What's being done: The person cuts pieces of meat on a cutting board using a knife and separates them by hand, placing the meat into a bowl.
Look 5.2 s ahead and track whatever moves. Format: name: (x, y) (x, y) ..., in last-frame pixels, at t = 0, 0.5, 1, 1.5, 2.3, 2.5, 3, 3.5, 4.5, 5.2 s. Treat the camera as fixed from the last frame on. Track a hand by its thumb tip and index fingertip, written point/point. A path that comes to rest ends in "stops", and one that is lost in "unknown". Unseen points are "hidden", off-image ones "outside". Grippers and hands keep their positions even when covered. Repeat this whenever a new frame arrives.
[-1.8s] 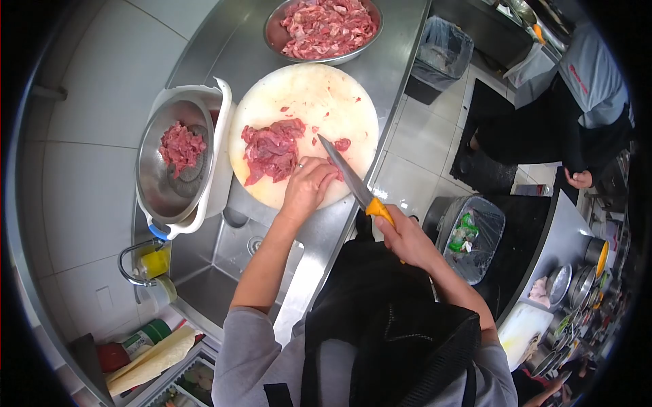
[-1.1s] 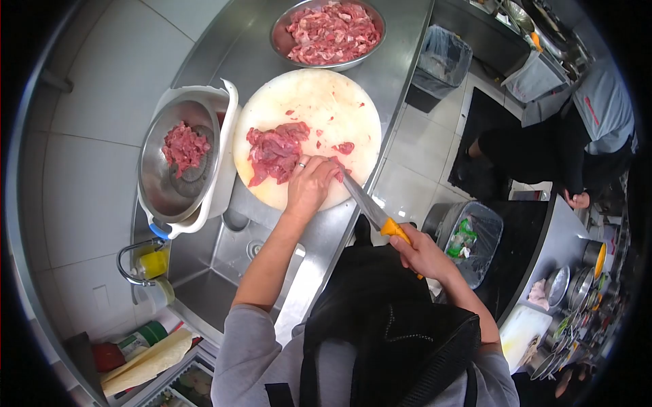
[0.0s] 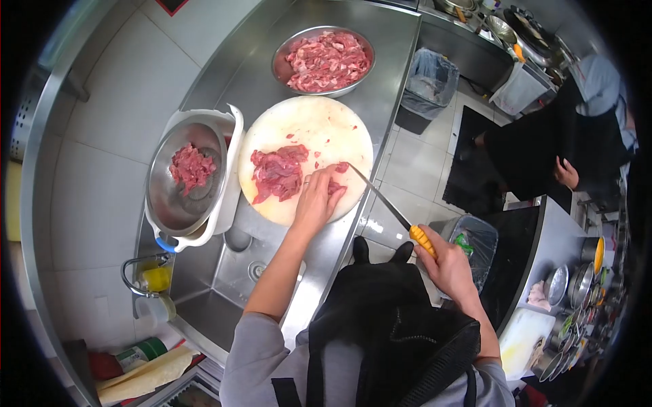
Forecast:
yellow-handled knife: (400, 218) (414, 217) (412, 212) (402, 207) (400, 207) (397, 207) (397, 203) (401, 196) (408, 208) (401, 205)
small slice of raw meat: (341, 167) (329, 154) (323, 149) (323, 148) hidden hidden hidden hidden hidden hidden
piece of raw meat: (335, 187) (336, 188) (336, 188) (336, 188) (336, 188) (336, 188) (336, 188) (339, 173) hidden hidden
piece of raw meat: hidden hidden hidden hidden hidden hidden hidden hidden (295, 137) (346, 183)
left hand: (341, 191)/(334, 168) (335, 158)/(331, 155) (332, 150)/(331, 144) (333, 149)/(330, 138) (346, 159)/(339, 148) (326, 145)/(323, 139) (328, 178)/(327, 166) (339, 170)/(338, 164) (300, 144)/(296, 140) (338, 184)/(331, 174)
right hand: (418, 249)/(423, 226) (425, 246)/(431, 227) (423, 241)/(427, 220) (416, 236)/(419, 214) (415, 236)/(418, 216) (411, 236)/(415, 217) (411, 230)/(414, 215) (414, 228)/(417, 211) (421, 239)/(424, 224) (415, 235)/(417, 219)

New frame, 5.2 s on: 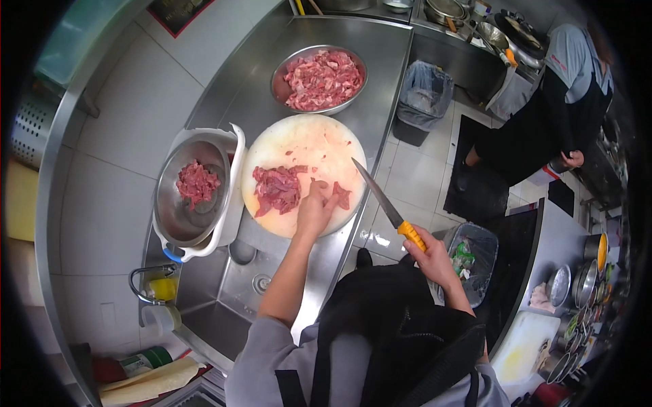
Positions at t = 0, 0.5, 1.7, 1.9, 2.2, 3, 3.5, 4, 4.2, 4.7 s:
yellow-handled knife: (392, 214) (384, 216) (383, 207) (377, 212) (366, 227) (357, 223) (394, 252) (399, 226) stops
left hand: (333, 196)/(327, 188) (345, 195)/(342, 174) (331, 181)/(331, 176) (321, 199)/(320, 193) (327, 209)/(323, 202) (330, 208)/(329, 205) (335, 200)/(335, 194) (232, 170)/(233, 164) (294, 194)/(292, 188) (317, 179)/(313, 178)
right hand: (406, 241)/(409, 227) (397, 245)/(400, 231) (398, 235)/(400, 222) (393, 240)/(394, 228) (380, 250)/(380, 240) (375, 242)/(376, 240) (415, 271)/(412, 266) (417, 252)/(414, 243) stops

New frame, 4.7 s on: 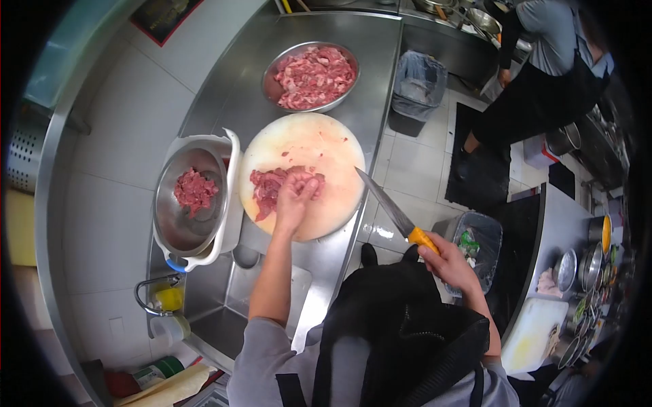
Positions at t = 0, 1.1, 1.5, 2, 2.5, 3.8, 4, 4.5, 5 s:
yellow-handled knife: (402, 222) (396, 221) (388, 215) (360, 212) (371, 214) (372, 215) (372, 215) (405, 210) (378, 216)
piece of raw meat: (315, 183) (336, 194) stops
left hand: (315, 179)/(311, 178) (323, 189)/(321, 185) (322, 184)/(318, 173) (248, 13)/(307, 36) unknown
right hand: (419, 249)/(417, 236) (410, 247)/(408, 235) (402, 243)/(400, 231) (382, 241)/(383, 217) (389, 241)/(392, 216) (392, 244)/(393, 220) (392, 243)/(393, 219) (418, 240)/(420, 219) (393, 242)/(390, 229)

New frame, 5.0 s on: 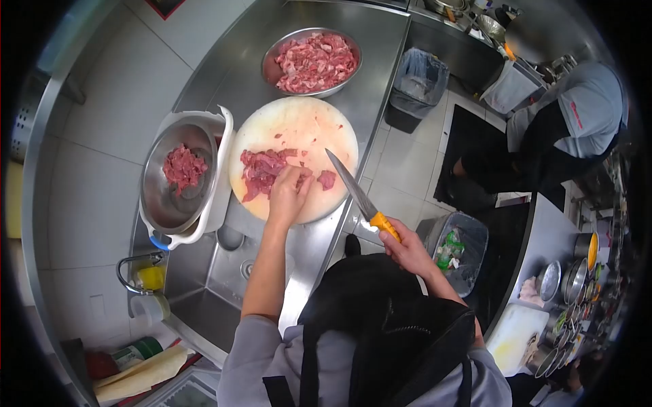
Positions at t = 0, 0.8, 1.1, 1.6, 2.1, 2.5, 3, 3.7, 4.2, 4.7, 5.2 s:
yellow-handled knife: (367, 207) (356, 217) (349, 207) (352, 208) (365, 221) (399, 232) (402, 203) (397, 204) (395, 200) (393, 201) (386, 199)
piece of raw meat: (326, 180) (324, 181) (322, 183) (324, 176) (320, 176) (320, 181) (194, 141) hidden hidden hidden hidden
left hand: (312, 182)/(308, 176) (324, 184)/(323, 180) (324, 183)/(323, 181) (323, 184)/(323, 183) (311, 172)/(313, 163) (319, 187)/(325, 180) (194, 146)/(191, 136) (284, 128)/(287, 128) (202, 139)/(200, 123) (266, 127)/(270, 121) (285, 135)/(276, 128)
right hand: (381, 234)/(379, 221) (368, 241)/(369, 233) (362, 229)/(362, 224) (369, 228)/(368, 232) (382, 241)/(381, 240) (416, 258)/(412, 249) (416, 235)/(411, 220) (410, 233)/(407, 221) (410, 229)/(406, 215) (406, 230)/(403, 217) (401, 227)/(398, 214)

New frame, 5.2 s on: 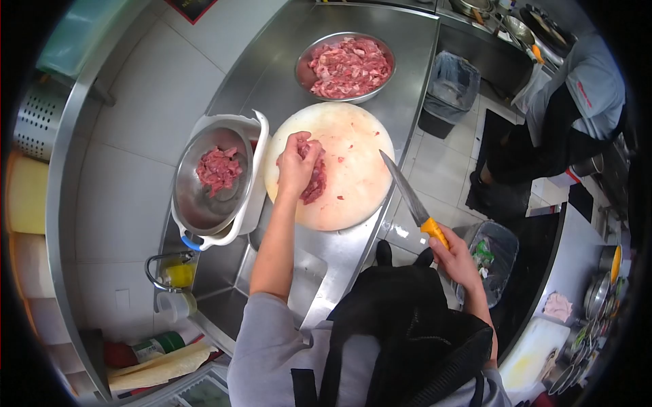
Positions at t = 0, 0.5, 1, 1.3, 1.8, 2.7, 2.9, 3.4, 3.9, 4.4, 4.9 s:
yellow-handled knife: (418, 211) (425, 213) (423, 215) (421, 216) (422, 207) (425, 204) (423, 203) (425, 209) (413, 208) (421, 198) (400, 218)
narrow piece of raw meat: (305, 149) (360, 182) (361, 191) (361, 191) (351, 192) hidden hidden hidden hidden hidden hidden
piece of raw meat: hidden hidden hidden hidden hidden (304, 147) (335, 156) (369, 196) (352, 187) (364, 170) (373, 186)
left hand: (318, 145)/(309, 137) (368, 206)/(370, 192) (355, 197)/(358, 188) (347, 163)/(346, 154) (356, 193)/(352, 189) (302, 155)/(303, 149) (330, 161)/(332, 153) (364, 192)/(358, 185) (354, 184)/(343, 165) (378, 166)/(362, 141) (364, 191)/(362, 188)
right hand: (431, 240)/(429, 226) (435, 241)/(435, 227) (434, 240)/(433, 228) (432, 243)/(432, 229) (432, 233)/(431, 221) (436, 233)/(436, 220) (435, 233)/(434, 220) (435, 236)/(433, 223) (425, 235)/(423, 221) (431, 228)/(429, 214) (414, 242)/(412, 231)

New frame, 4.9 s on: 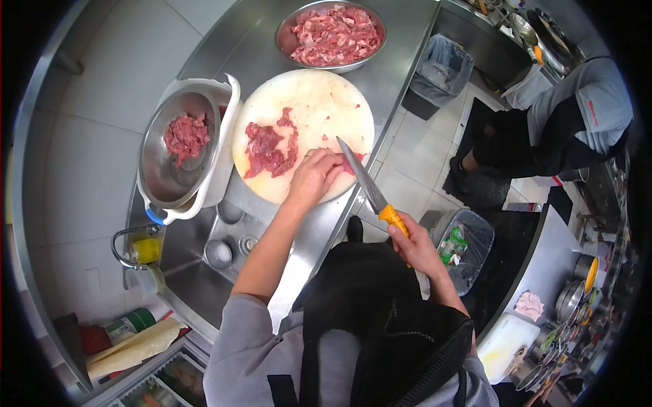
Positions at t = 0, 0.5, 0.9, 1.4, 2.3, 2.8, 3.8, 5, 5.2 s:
yellow-handled knife: (377, 199) (375, 200) (377, 202) (415, 238) (411, 222) (417, 215) (402, 210) (398, 203) (376, 207)
piece of raw meat: (349, 162) (351, 161) (351, 159) (342, 146) hidden hidden hidden hidden hidden
ragged strip of raw meat: hidden hidden hidden hidden (281, 120) (339, 164) (341, 162) (328, 163) (324, 163)
left hand: (338, 167)/(336, 164) (342, 168)/(340, 164) (341, 162)/(340, 158) (347, 159)/(349, 153) (287, 126)/(287, 123) (330, 157)/(325, 148) (334, 164)/(332, 160) (324, 160)/(318, 151) (321, 165)/(313, 164)
right hand: (390, 228)/(388, 214) (391, 225)/(389, 219) (392, 224)/(389, 222) (430, 267)/(423, 261) (424, 250)/(421, 238) (428, 241)/(424, 229) (413, 241)/(410, 228) (409, 235)/(406, 220) (395, 232)/(391, 219)

